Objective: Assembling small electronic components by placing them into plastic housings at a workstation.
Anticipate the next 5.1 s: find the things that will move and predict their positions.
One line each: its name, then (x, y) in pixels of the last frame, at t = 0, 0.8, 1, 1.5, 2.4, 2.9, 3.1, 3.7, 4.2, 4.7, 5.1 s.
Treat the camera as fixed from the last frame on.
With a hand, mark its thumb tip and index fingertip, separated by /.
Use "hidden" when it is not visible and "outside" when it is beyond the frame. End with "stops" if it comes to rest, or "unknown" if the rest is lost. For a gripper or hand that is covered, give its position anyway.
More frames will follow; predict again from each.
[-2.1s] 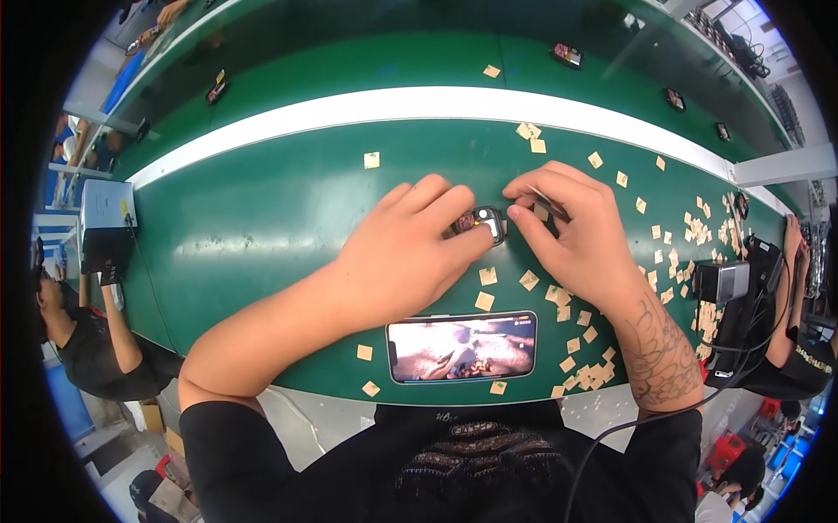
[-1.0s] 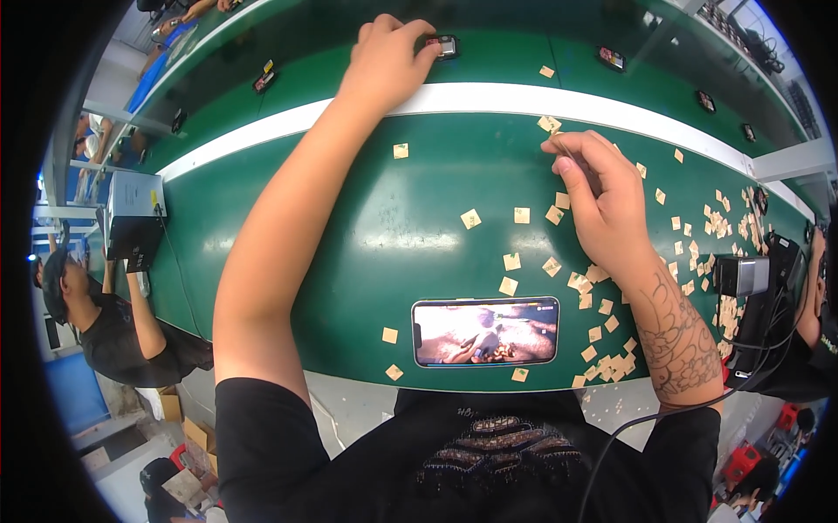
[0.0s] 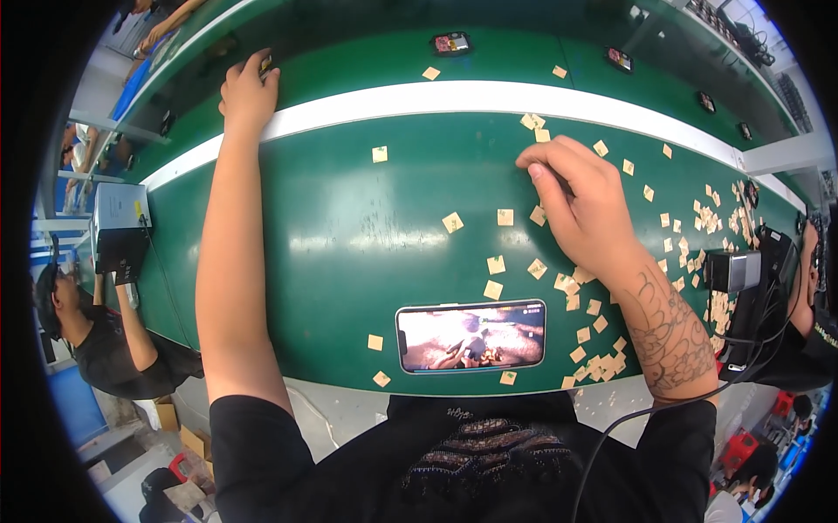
black housing with red circuit board: (266, 64) (473, 185) (467, 183) (466, 186) (489, 208) (486, 203) (483, 201) (480, 202) (477, 203) (479, 210) (477, 213)
metal tweezers: (555, 175) (548, 190) (518, 202) (541, 186) (554, 198) (555, 201) (528, 206) (558, 201) (536, 210) stops
tan square backing paper: hidden (477, 190) (482, 194) (502, 172) (510, 168) hidden hidden hidden hidden hidden hidden
left hand: (279, 67)/(270, 49) (461, 211)/(487, 138) (460, 214)/(491, 147) (467, 211)/(489, 148) (472, 237)/(494, 210) (474, 236)/(494, 212) (474, 235)/(488, 210) (473, 234)/(492, 207) (476, 231)/(487, 207) (477, 229)/(492, 199) (476, 230)/(493, 198)
right hand: (529, 167)/(525, 164) (526, 187)/(512, 167) (522, 207)/(514, 194) (531, 184)/(522, 176) (523, 206)/(517, 185) (532, 208)/(519, 191) (517, 212)/(508, 192) (534, 205)/(520, 187) (524, 214)/(509, 187) (518, 213)/(509, 192) (515, 212)/(508, 197)

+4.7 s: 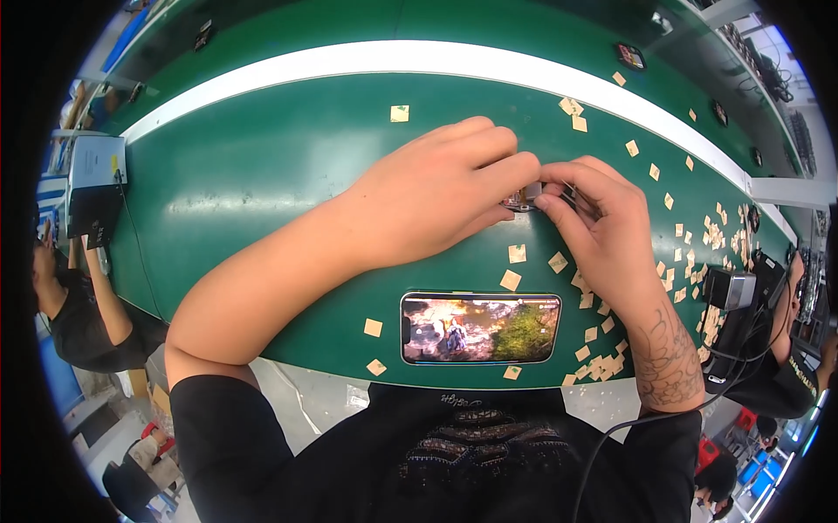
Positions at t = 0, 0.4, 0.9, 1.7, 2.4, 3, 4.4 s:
black housing with red circuit board: (521, 195) (519, 198) (527, 199) (543, 183) (528, 136) outside (550, 22)
black housing with red circuit board: (204, 34) (204, 34) (204, 34) (204, 34) (204, 34) (204, 34) (223, 27)
metal tweezers: (577, 201) (571, 203) (562, 196) (589, 189) (583, 174) (579, 168) (477, 132)
left hand: (499, 212)/(524, 183) (498, 213)/(525, 181) (493, 214)/(518, 186) (509, 202)/(534, 165) (475, 136)/(489, 112) (439, 33)/outside (244, 32)/(236, 14)
right hand: (544, 201)/(539, 177) (543, 200)/(537, 182) (541, 190)/(542, 185) (540, 190)/(539, 175) (551, 165)/(553, 152) (563, 161)/(554, 148) (489, 155)/(488, 134)

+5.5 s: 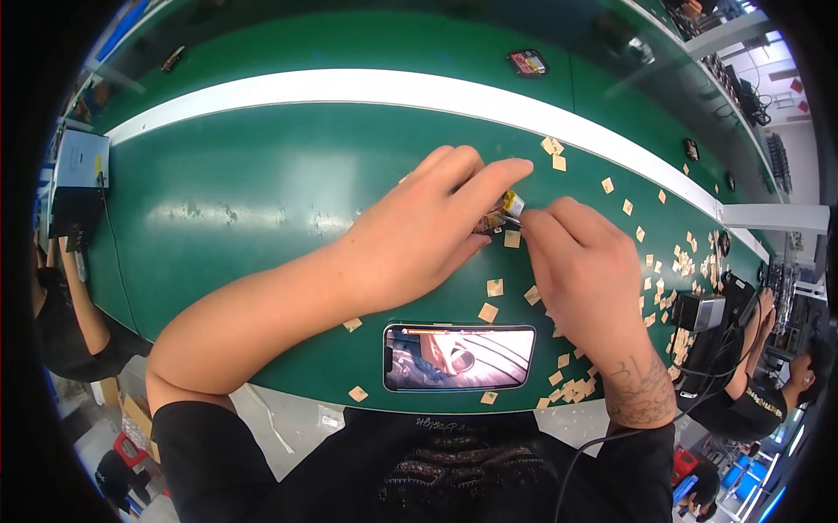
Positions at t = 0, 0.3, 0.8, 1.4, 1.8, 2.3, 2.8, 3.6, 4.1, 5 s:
black housing with red circuit board: (495, 216) (497, 229) (494, 237) (489, 232) (480, 236) (482, 242) (492, 253) (509, 248) (494, 242) (487, 251)
metal tweezers: (515, 221) (516, 225) (536, 224) (540, 231) (518, 223) (559, 211) (577, 204) (554, 230) (535, 236) (539, 244)
tan square backing paper: hidden hidden (497, 218) (492, 218) (495, 216) (529, 193) (549, 187) (513, 127) stops
left hand: (472, 237)/(529, 167) (472, 235)/(530, 168) (470, 232)/(526, 167) (468, 232)/(520, 166) (469, 232)/(524, 172) (473, 231)/(508, 172) (471, 244)/(516, 195) (468, 258)/(488, 236) (460, 256)/(479, 234) (471, 257)/(494, 221)
right hand: (540, 246)/(530, 220) (533, 237)/(528, 219) (542, 229)/(541, 214) (544, 237)/(535, 217) (541, 249)/(529, 221) (554, 215)/(543, 198) (551, 190)/(559, 193) (525, 236)/(523, 220) (515, 239)/(511, 213) (508, 238)/(505, 223)

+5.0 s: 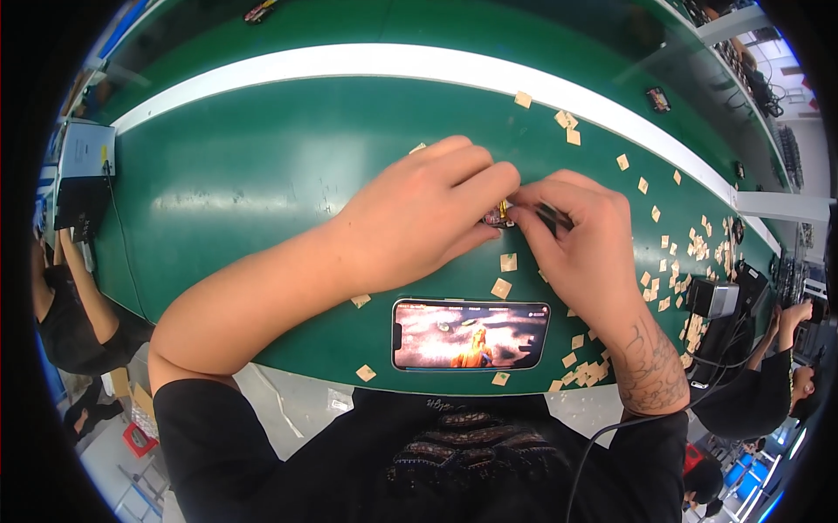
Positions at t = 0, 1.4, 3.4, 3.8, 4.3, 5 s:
black housing with red circuit board: (499, 213) (510, 200) (487, 14) stops
black housing with red circuit board: (261, 10) (261, 10) (495, 182) (496, 197) (497, 194) (511, 214)
metal tweezers: (553, 216) (572, 191) (534, 205) (521, 207) (565, 185) (557, 209)
tan square backing paper: hidden hidden (484, 185) (500, 203) (529, 174) (525, 206)
left hand: (483, 230)/(506, 191) (477, 221)/(515, 194) (471, 208)/(502, 152) (464, 219)/(491, 170) (469, 218)/(495, 171) (469, 242)/(495, 221)
right hand: (521, 209)/(517, 195) (546, 186)/(546, 166) (534, 202)/(528, 188) (538, 216)/(532, 202) (552, 193)/(552, 173) (532, 217)/(521, 191)

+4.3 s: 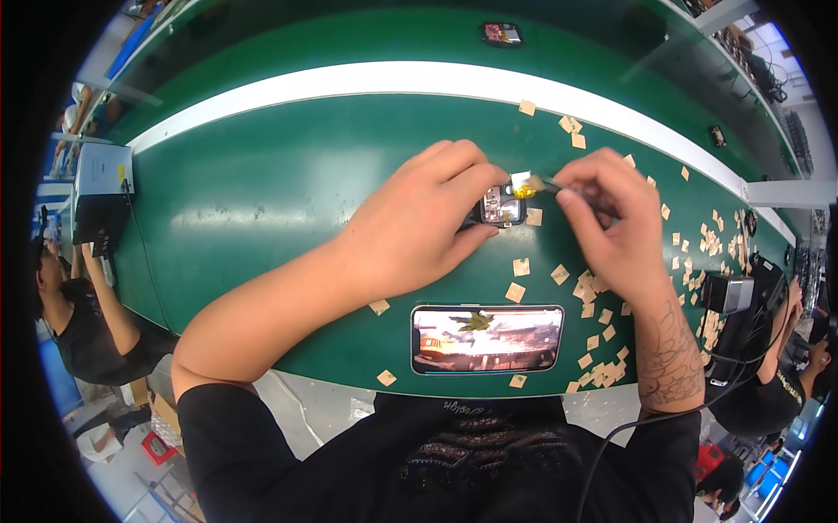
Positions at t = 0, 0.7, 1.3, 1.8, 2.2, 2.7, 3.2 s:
black housing with red circuit board: (503, 205) (517, 223) (511, 222) (512, 229) (508, 224) (508, 223) (511, 216)
metal tweezers: (571, 192) (565, 215) (553, 229) (564, 232) (562, 219) (563, 232) (562, 226)
tan square backing paper: (536, 183) (534, 215) (525, 229) (536, 229) (537, 215) (535, 227) (533, 218)
left hand: (481, 228)/(502, 183) (482, 251)/(506, 230) (485, 254)/(501, 231) (484, 251)/(506, 214) (480, 243)/(504, 198) (481, 247)/(508, 197) (482, 244)/(501, 218)
right hand: (559, 201)/(557, 181) (541, 225)/(529, 200) (539, 232)/(527, 208) (533, 231)/(524, 206) stops

